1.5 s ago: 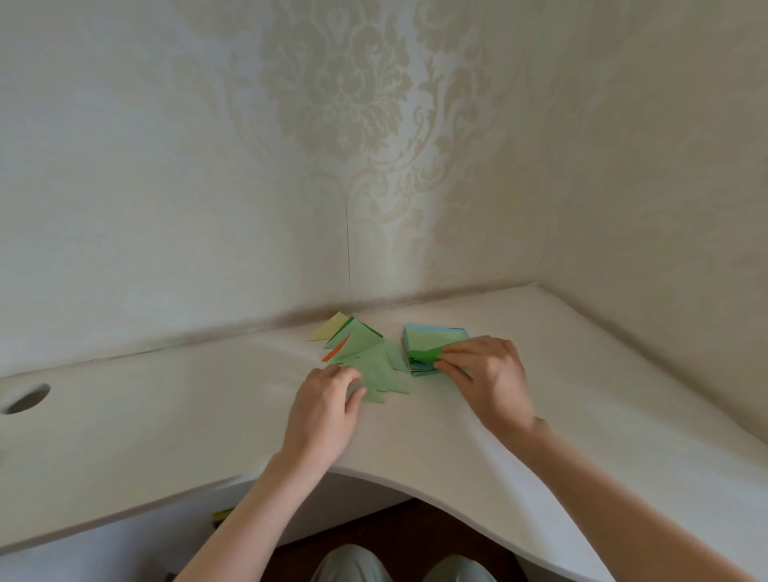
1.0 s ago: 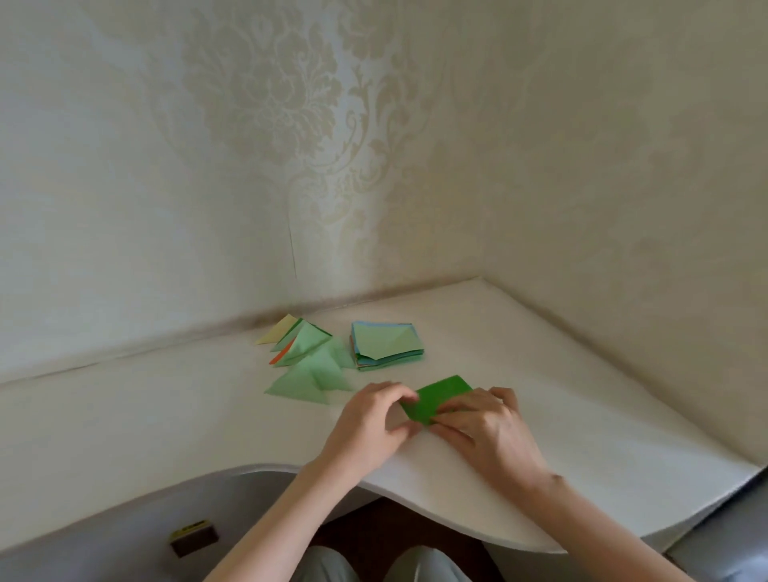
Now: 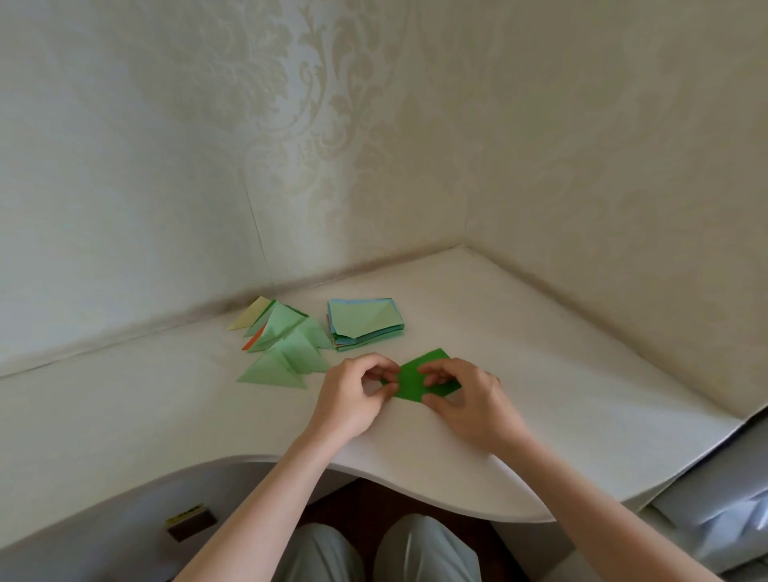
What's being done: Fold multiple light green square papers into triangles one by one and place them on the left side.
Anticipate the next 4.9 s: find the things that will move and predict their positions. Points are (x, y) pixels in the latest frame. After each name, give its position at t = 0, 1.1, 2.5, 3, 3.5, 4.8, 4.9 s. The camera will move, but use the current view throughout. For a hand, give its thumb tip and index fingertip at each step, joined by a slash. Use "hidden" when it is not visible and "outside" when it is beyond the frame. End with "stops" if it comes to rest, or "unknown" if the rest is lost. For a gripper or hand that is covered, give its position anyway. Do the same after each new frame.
dark green paper: (421, 376) (422, 382) (406, 386) (384, 379) (381, 373) (376, 372) (360, 370)
left hand: (395, 387)/(401, 373) (413, 390)/(414, 379) (423, 401)/(405, 370) (369, 391)/(372, 379) (379, 373)/(369, 357) (375, 370)/(378, 351) (354, 368)/(357, 348)
right hand: (422, 395)/(417, 371) (427, 397)/(434, 400) (437, 408)/(423, 366) (402, 397)/(394, 370) (380, 375)/(393, 356) (394, 374)/(396, 355) (386, 351)/(387, 334)

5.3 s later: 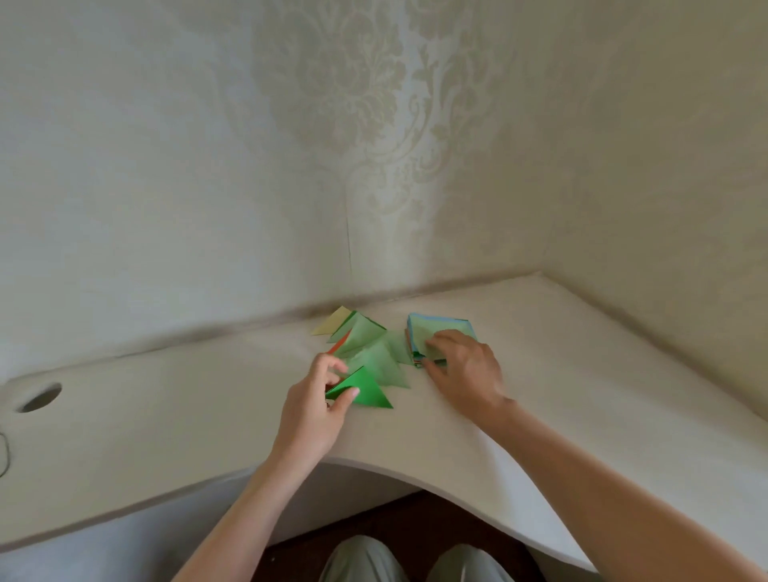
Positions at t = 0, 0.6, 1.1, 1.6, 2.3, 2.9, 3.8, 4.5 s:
light green paper: (439, 335) (480, 359) (502, 391) (504, 393) (495, 396) (507, 397) (504, 404) (484, 414)
left hand: (356, 389)/(345, 370) (357, 379)/(353, 362) (484, 414)/(484, 396) (483, 411)/(488, 396) (463, 421)/(489, 400) (485, 409)/(495, 399) (472, 404)/(480, 390) (488, 434)/(480, 397)
right hand: (430, 354)/(431, 346) (490, 378)/(492, 378) (500, 422)/(498, 420) (485, 413)/(490, 394) (496, 408)/(493, 412) (511, 424)/(512, 426) (517, 433)/(519, 402) (525, 443)/(495, 388)

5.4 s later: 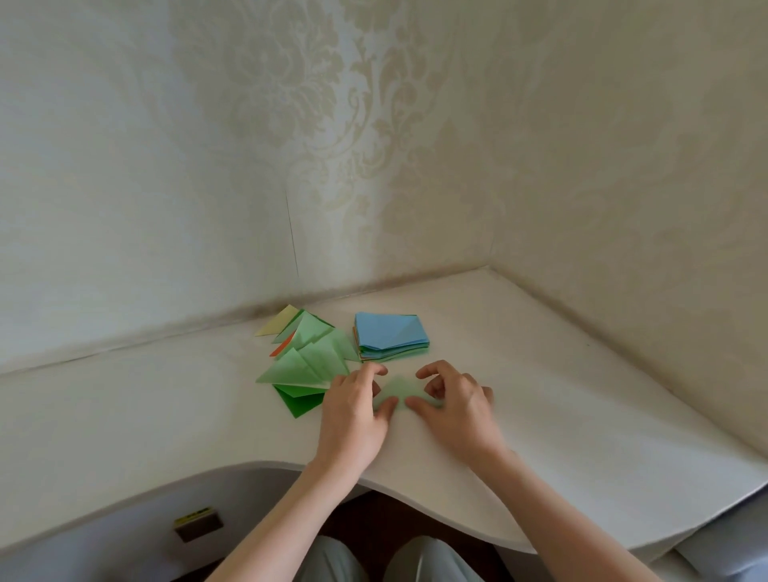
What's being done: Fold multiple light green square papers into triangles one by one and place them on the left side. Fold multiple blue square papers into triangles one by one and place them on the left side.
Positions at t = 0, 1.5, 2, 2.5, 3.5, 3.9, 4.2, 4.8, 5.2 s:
dark green paper: (300, 402) (300, 402) (272, 379) (293, 374) (282, 391) (280, 395) (278, 392) (257, 389) (257, 389)
light green paper: (402, 391) (279, 369) (235, 401) (277, 382) (268, 393) (275, 399) (264, 395) (236, 405) (220, 406)
left hand: (395, 394)/(387, 370) (264, 367)/(267, 371) (221, 392)/(231, 395) (271, 379)/(271, 359) (256, 384)/(255, 366) (277, 366)/(276, 345) (270, 373)/(250, 347) (232, 350)/(222, 346) (193, 336)/(200, 347)
right hand: (407, 393)/(419, 373) (336, 400)/(336, 376) (278, 386)/(291, 377) (310, 371)/(317, 370) (320, 363)/(322, 357) (380, 351)/(385, 328) (368, 352)/(378, 327) (371, 363)/(376, 338) (363, 355)/(375, 344)

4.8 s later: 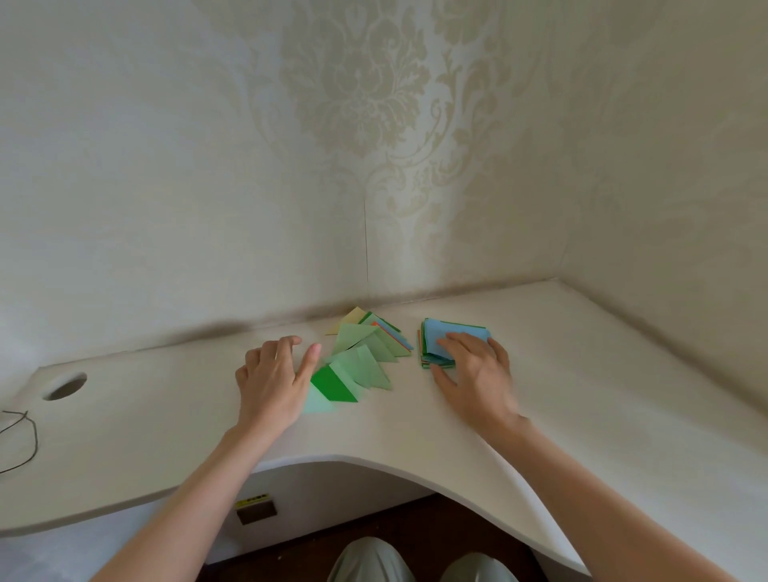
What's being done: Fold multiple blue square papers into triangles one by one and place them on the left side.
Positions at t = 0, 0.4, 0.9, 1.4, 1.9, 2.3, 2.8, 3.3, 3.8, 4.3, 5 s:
blue paper: (454, 338) (454, 338) (460, 341) (502, 381) (495, 381) (494, 385) (495, 394) (499, 395) (499, 394) (509, 396) (471, 404)
left hand: (312, 346)/(298, 342) (279, 331)/(283, 342) (428, 370)/(433, 354) (476, 409)/(470, 401) (481, 393)/(472, 385) (467, 396)/(476, 392) (465, 407)/(473, 402) (479, 400)/(479, 382) (481, 395)/(476, 370) (499, 408)/(499, 383) (457, 418)/(460, 406)
right hand: (438, 370)/(443, 345) (431, 361)/(442, 351) (462, 363)/(459, 358) (489, 412)/(485, 413) (478, 403)/(487, 387) (493, 405)/(491, 396) (498, 404)/(505, 411) (498, 410)/(505, 416) (493, 411)/(500, 394) (502, 415)/(506, 394) (490, 421)/(476, 391)

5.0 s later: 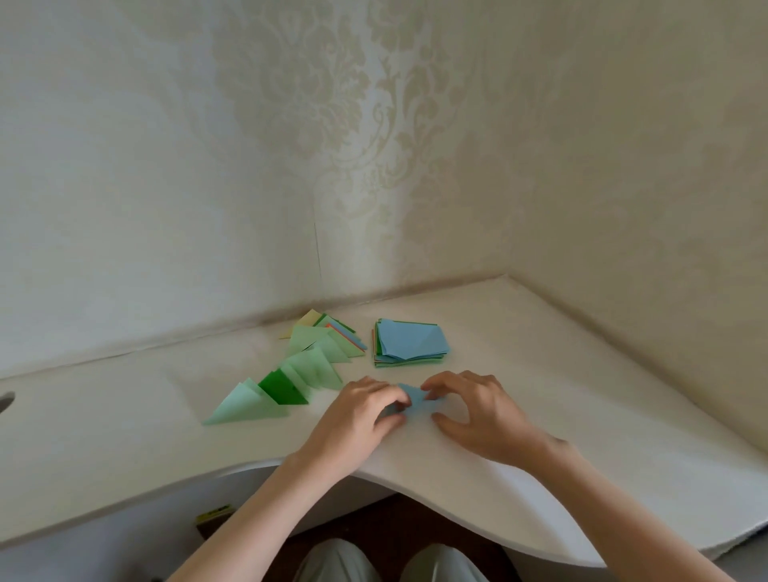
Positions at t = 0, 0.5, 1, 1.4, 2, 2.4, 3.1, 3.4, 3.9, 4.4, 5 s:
dark green paper: (282, 388) (282, 388) (282, 388) (282, 388) (282, 388) (282, 388) (259, 383) (225, 369) (224, 369) (216, 368) (205, 366)
light green paper: (247, 404) (247, 404) (247, 404) (247, 404) (247, 404) (247, 404) (245, 388) (221, 374) (196, 374) (171, 373) (171, 373)
blue paper: (414, 398) (408, 392) (406, 398) (415, 396) (312, 390) (240, 428) (245, 405) (213, 384) (218, 386) (173, 399) (173, 399)
pile of folded paper triangles: (319, 349) (319, 349) (319, 349) (319, 349) (319, 349) (319, 349) (292, 345) (265, 343) (256, 342) stops
left hand: (406, 414)/(408, 402) (406, 392)/(395, 378) (372, 399)/(381, 386) (405, 390)/(399, 365) (299, 386)/(305, 373) (222, 423)/(217, 400) (248, 400)/(254, 378) (220, 380)/(226, 358) (226, 382)/(229, 359) (248, 353)/(250, 341) (379, 368)/(384, 347)
right hand: (436, 415)/(424, 386) (408, 396)/(420, 384) (432, 402)/(429, 388) (431, 402)/(427, 388) (380, 385)/(387, 373) (309, 406)/(323, 377) (275, 380)/(285, 345) (248, 354)/(257, 329) (275, 354)/(297, 327) (337, 339)/(343, 316) (414, 349)/(412, 356)

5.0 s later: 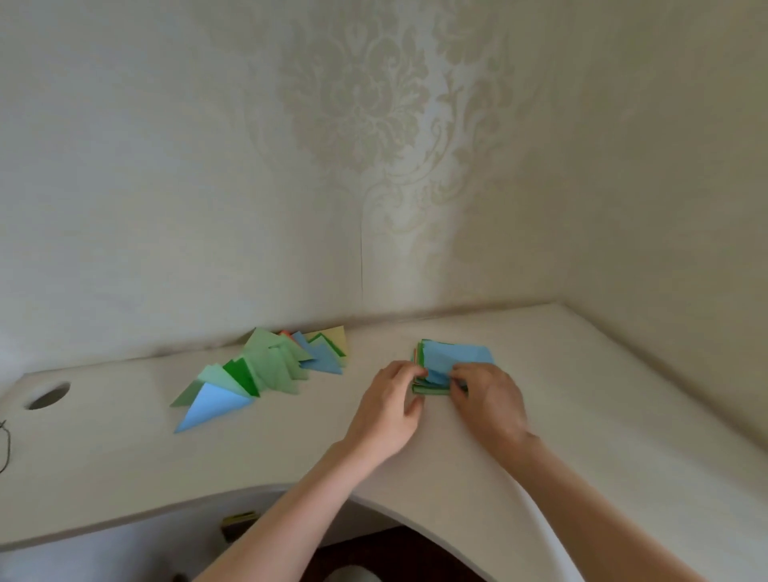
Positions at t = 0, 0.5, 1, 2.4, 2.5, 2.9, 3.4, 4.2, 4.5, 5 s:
blue paper: (456, 361) (465, 366) (480, 408) (464, 427) (464, 427) (465, 428) (471, 426) (440, 434) stops
left hand: (418, 395)/(425, 372) (432, 406)/(436, 379) (464, 428)/(462, 425) (451, 432)/(446, 414) (456, 430)/(447, 408) (443, 428)/(439, 408) (477, 443)/(469, 418) (415, 439)/(424, 438) (427, 425)/(410, 429) (409, 428)/(401, 429)
right hand: (457, 377)/(454, 384) (484, 399)/(487, 397) (467, 434)/(471, 436) (464, 450)/(473, 452) (464, 439)/(474, 447) (464, 448)/(475, 431) (476, 453)/(477, 433) (453, 441)/(456, 433) (449, 428)/(463, 434) (461, 438)/(468, 431)

